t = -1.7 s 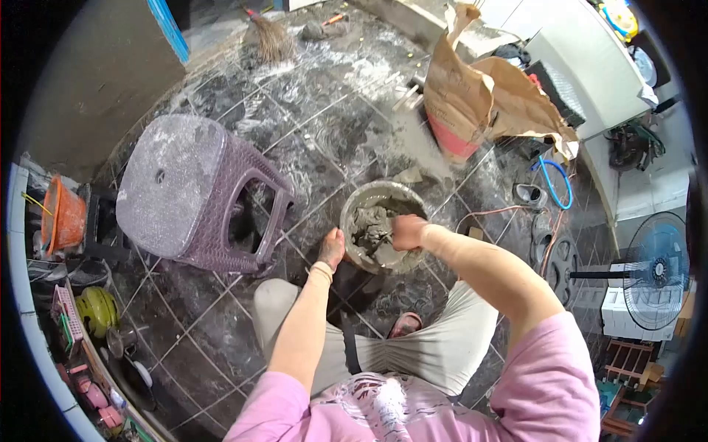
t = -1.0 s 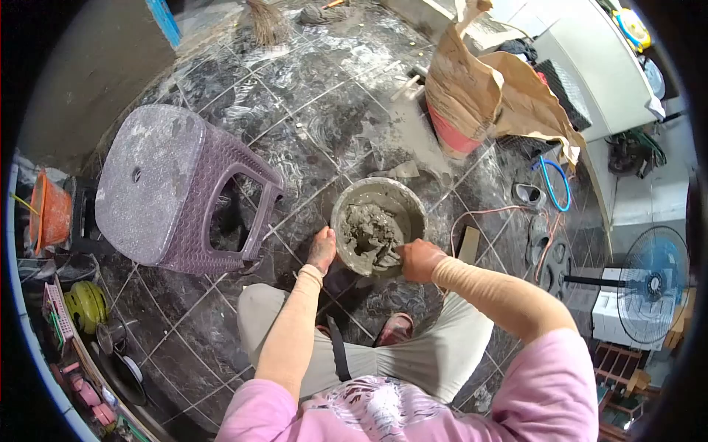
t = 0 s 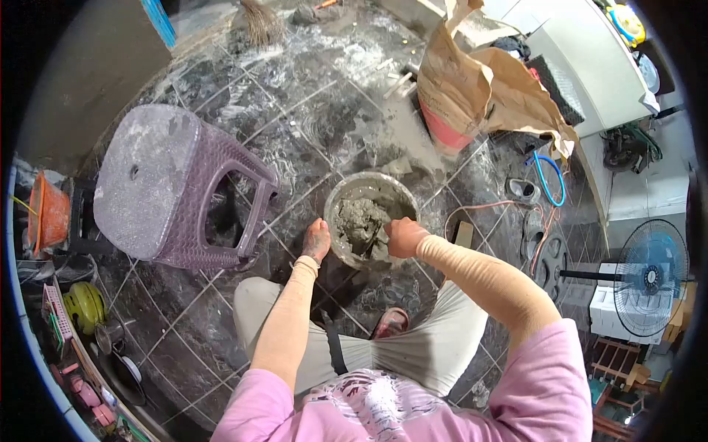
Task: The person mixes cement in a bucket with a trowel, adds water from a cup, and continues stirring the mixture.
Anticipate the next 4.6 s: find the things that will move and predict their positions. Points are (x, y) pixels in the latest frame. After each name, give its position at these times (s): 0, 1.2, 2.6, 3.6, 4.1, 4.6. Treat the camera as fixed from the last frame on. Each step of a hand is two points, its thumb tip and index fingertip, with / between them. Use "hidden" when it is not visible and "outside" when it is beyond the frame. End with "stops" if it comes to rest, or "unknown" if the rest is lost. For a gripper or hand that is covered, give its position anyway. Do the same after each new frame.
wooden-handled trowel: (383, 236) (401, 235) (377, 231) (381, 225) (382, 227) (383, 213)
left hand: (325, 219)/(323, 225) (317, 232)/(313, 228) (320, 235)/(320, 233) (319, 223)/(314, 217) (318, 210)/(315, 206) (321, 203)/(317, 200)
right hand: (395, 245)/(392, 237) (426, 236)/(423, 229) (392, 244)/(384, 232) (394, 238)/(387, 230) (400, 218)/(403, 220) (407, 225)/(397, 218)

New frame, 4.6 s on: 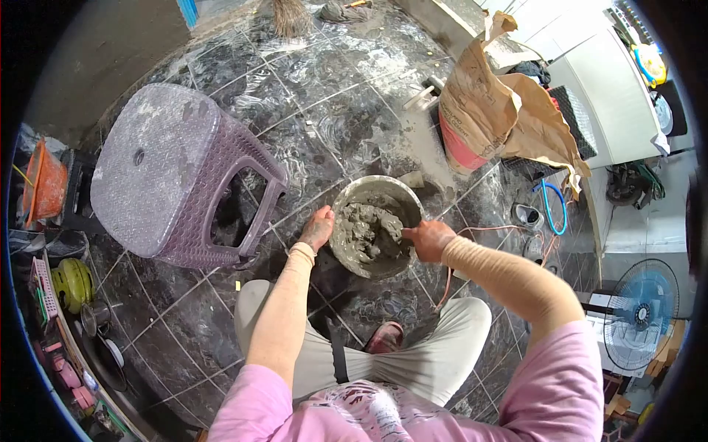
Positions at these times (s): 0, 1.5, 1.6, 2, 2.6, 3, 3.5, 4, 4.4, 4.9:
gray bucket of cement: (377, 227) (385, 246) (385, 247) (385, 246) (386, 248) (386, 247) (395, 256) stops
wooden-handled trowel: (398, 231) (401, 243) (399, 250) (409, 248) (416, 255) (397, 256) (404, 241) (408, 279) stops
left hand: (333, 211)/(329, 207) (346, 268)/(355, 270) (348, 268)/(358, 269) (347, 268)/(356, 271) (337, 247)/(345, 252) (338, 247)/(343, 255) (359, 279)/(367, 285) (356, 276)/(364, 279) stops
right hand: (421, 245)/(412, 237) (409, 251)/(413, 245) (407, 262)/(410, 256) (429, 259)/(429, 254) (443, 269)/(445, 263) (412, 267)/(415, 261) (412, 241)/(413, 242) (420, 296)/(422, 290) (426, 285)/(424, 280) (427, 302)/(428, 292)

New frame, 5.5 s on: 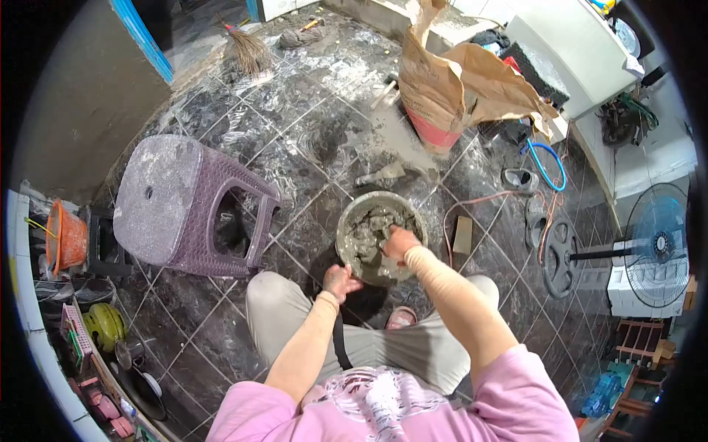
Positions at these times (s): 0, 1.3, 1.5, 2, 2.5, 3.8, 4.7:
gray bucket of cement: (382, 239) (386, 233) (378, 243) (110, 394) (41, 322) (53, 155) (50, 166)
wooden-handled trowel: (383, 239) (64, 149) stops
purple plastic stool: (190, 207) (190, 207) (190, 207) (190, 207) (142, 195) (101, 189) (101, 189)
left hand: (346, 264)/(351, 266) (402, 225)/(390, 227) (416, 266)/(400, 265) unknown
right hand: (388, 245)/(390, 237) (444, 226)/(440, 227) (464, 254)/(462, 260) (283, 267)/(283, 275) (115, 216)/(148, 202) (39, 237)/(52, 228) (65, 248)/(71, 249)

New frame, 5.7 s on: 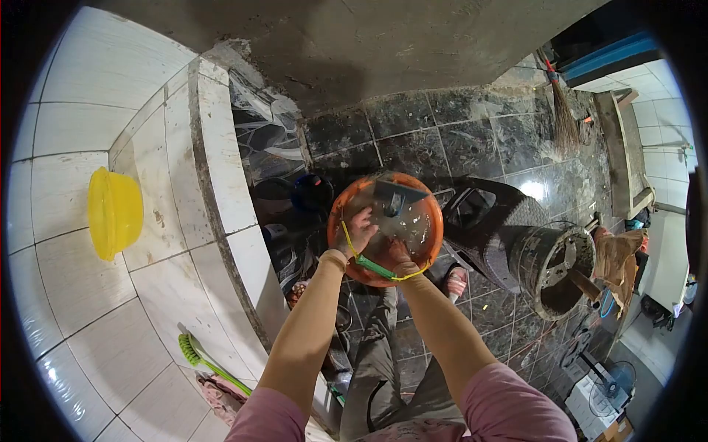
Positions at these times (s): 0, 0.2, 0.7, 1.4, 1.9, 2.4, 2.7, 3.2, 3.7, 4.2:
white cup: hidden hidden hidden (387, 238) (386, 254) (382, 256) (375, 237) (387, 261) (518, 343) (580, 318)
blue plastering float: (395, 199) (396, 183) stops
left hand: (372, 226)/(371, 211) (359, 228)/(355, 226) (357, 232)/(357, 218) (351, 233)/(348, 224) (360, 230)/(373, 233) (356, 233)/(357, 232) (357, 238)/(360, 233) (342, 244)/(344, 244) (376, 284)/(378, 288) (389, 299)/(389, 288)
right hand: (368, 252)/(376, 236) (364, 245)/(372, 234) (358, 251)/(362, 237) (389, 240)/(399, 248) (396, 249)/(395, 238) (369, 238)/(389, 230) (382, 238)/(393, 237) (397, 284)/(400, 283) (522, 376)/(519, 369) (584, 339)/(577, 343)

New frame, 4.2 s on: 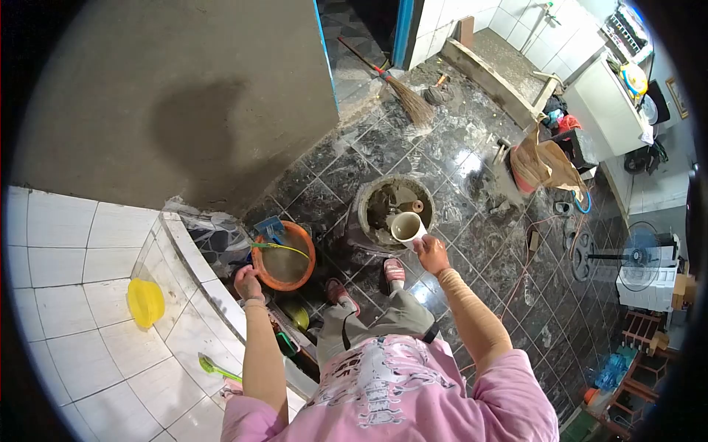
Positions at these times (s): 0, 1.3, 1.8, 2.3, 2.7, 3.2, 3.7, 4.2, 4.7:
wooden-handled trowel: (407, 204) (407, 204) (407, 204) (407, 204) (407, 204) (395, 210) (394, 219) (409, 213) (397, 221)
white cup: (408, 230) (425, 239) (309, 267) (289, 260) (289, 257) (289, 257) (289, 257) hidden hidden
left hand: (250, 270)/(250, 267) (255, 293)/(257, 292) (257, 299)/(261, 297) (256, 312)/(260, 311) (291, 276)/(292, 285) (355, 218)/(353, 218) (363, 211)/(359, 212) (360, 211)/(357, 217) (360, 219)/(358, 221)
right hand: (416, 241)/(421, 247) (425, 246)/(429, 254) (317, 279)/(314, 282) (285, 269)/(287, 267) (375, 216)/(375, 209) (406, 218)/(404, 214) (403, 223)/(402, 220) (416, 220)/(418, 219) (400, 227)/(402, 227)

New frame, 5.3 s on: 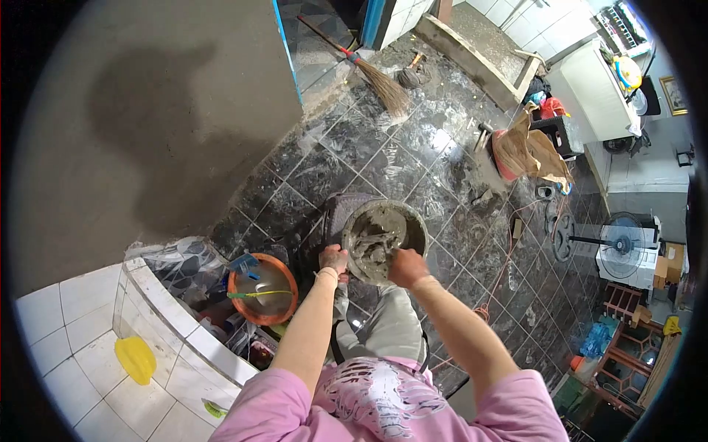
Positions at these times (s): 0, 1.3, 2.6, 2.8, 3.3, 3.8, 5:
wooden-handled trowel: (387, 251) (403, 258) (381, 243) (405, 246) (377, 249) (379, 238) (416, 253)
right hand: (396, 266)/(396, 261) (416, 276)/(416, 268) (392, 267)/(391, 259) (415, 267)/(418, 259) (389, 270)/(385, 261) (379, 247)/(382, 247) (421, 263)/(423, 260)

